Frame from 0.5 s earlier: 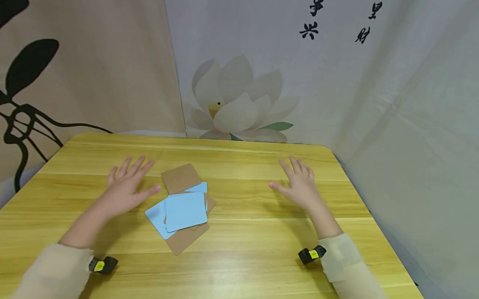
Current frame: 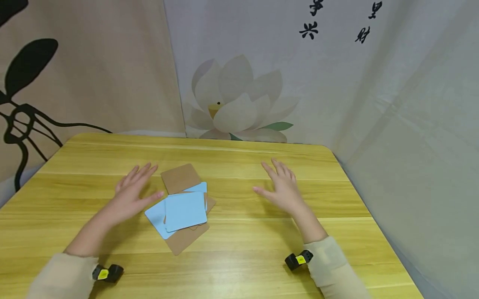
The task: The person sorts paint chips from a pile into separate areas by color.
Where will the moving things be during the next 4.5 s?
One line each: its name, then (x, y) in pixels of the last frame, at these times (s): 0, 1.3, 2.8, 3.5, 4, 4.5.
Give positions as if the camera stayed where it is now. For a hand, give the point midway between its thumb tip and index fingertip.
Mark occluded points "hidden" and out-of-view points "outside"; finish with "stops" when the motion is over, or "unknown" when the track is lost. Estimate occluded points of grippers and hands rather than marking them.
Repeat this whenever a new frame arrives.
light blue paint chip: (186, 211) (186, 211) (185, 211) (186, 208) (195, 206) (218, 200)
left hand: (157, 178) (167, 206) (167, 214) (168, 212) (178, 210) (201, 202)
right hand: (253, 175) (205, 198) (193, 210) (193, 208) (202, 207) (223, 202)

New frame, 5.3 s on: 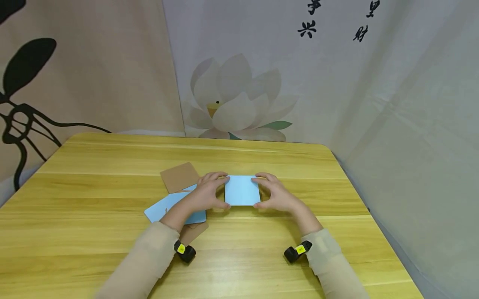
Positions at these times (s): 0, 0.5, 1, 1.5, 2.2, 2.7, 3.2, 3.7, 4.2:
left hand: (226, 191) (230, 187) (229, 188) (228, 185) (221, 186) (211, 189) (194, 197) (180, 204) (169, 211)

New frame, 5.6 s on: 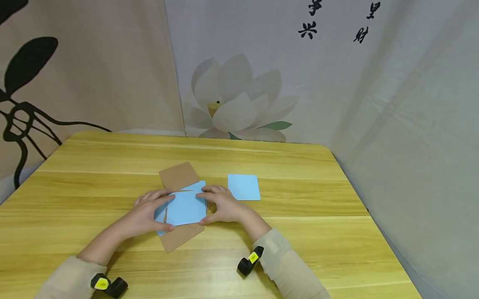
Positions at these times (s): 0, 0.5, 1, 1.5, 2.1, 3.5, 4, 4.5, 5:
light blue paint chip: (186, 208) (190, 207) (214, 200) (231, 194) (244, 188) stops
left hand: (171, 211) (176, 209) (199, 202) (217, 196) (231, 189) (230, 187) (217, 181) (186, 175) (167, 175)
right hand: (194, 209) (198, 207) (220, 202) (238, 196) (249, 190) (248, 187) (245, 184) (234, 183) (216, 182)

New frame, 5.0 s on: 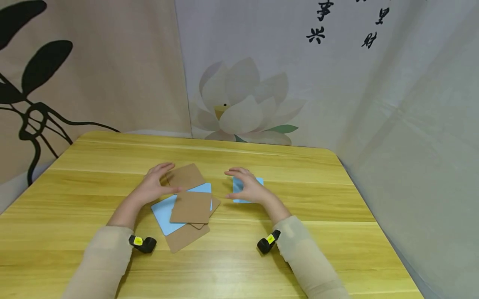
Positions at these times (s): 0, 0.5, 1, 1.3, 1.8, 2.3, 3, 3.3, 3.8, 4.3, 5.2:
brown paint chip: (186, 178) (186, 178) (186, 178) (186, 178) (186, 178) (185, 178) (182, 181) (182, 181) (184, 186) (184, 187) (185, 190)
left hand: (174, 176) (169, 178) (171, 180) (171, 181) (171, 181) (172, 181) (172, 181) (173, 183) (174, 185) (175, 187) (177, 189)
right hand: (221, 183) (206, 180) (196, 179) (191, 178) (190, 178) (189, 180) (187, 181) (187, 181) (186, 183) (186, 186) (185, 189)

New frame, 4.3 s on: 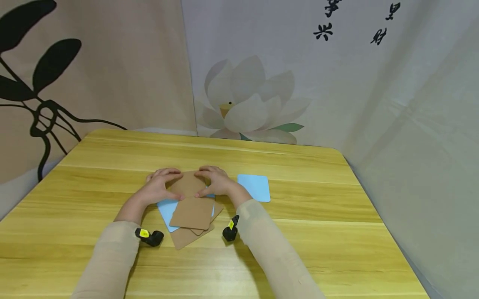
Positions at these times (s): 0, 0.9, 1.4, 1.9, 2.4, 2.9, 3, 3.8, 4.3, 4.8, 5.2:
brown paint chip: (189, 184) (190, 187) (190, 187) (192, 186) (193, 185) (204, 186) (206, 188) (231, 202) (244, 215) (255, 222) (256, 223)
left hand: (180, 184) (182, 187) (183, 186) (183, 185) (185, 186) (196, 188) (199, 189) (223, 203) (237, 216) (247, 223) (247, 224)
right hand: (191, 184) (190, 186) (190, 187) (191, 185) (194, 184) (204, 186) (207, 186) (232, 202) (245, 215) (255, 223) (256, 223)

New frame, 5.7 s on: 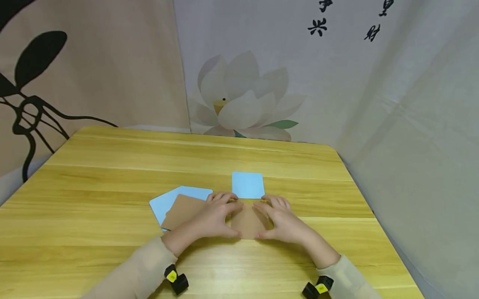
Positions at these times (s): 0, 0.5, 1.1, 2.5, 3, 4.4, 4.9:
brown paint chip: (184, 213) (184, 213) (184, 213) (187, 217) (197, 213) (250, 221) (251, 222)
left hand: (239, 220) (214, 213) (181, 212) (176, 214) (186, 212) (239, 223) (240, 224)
right hand: (250, 219) (237, 213) (210, 215) (193, 220) (204, 215) (254, 223) (256, 224)

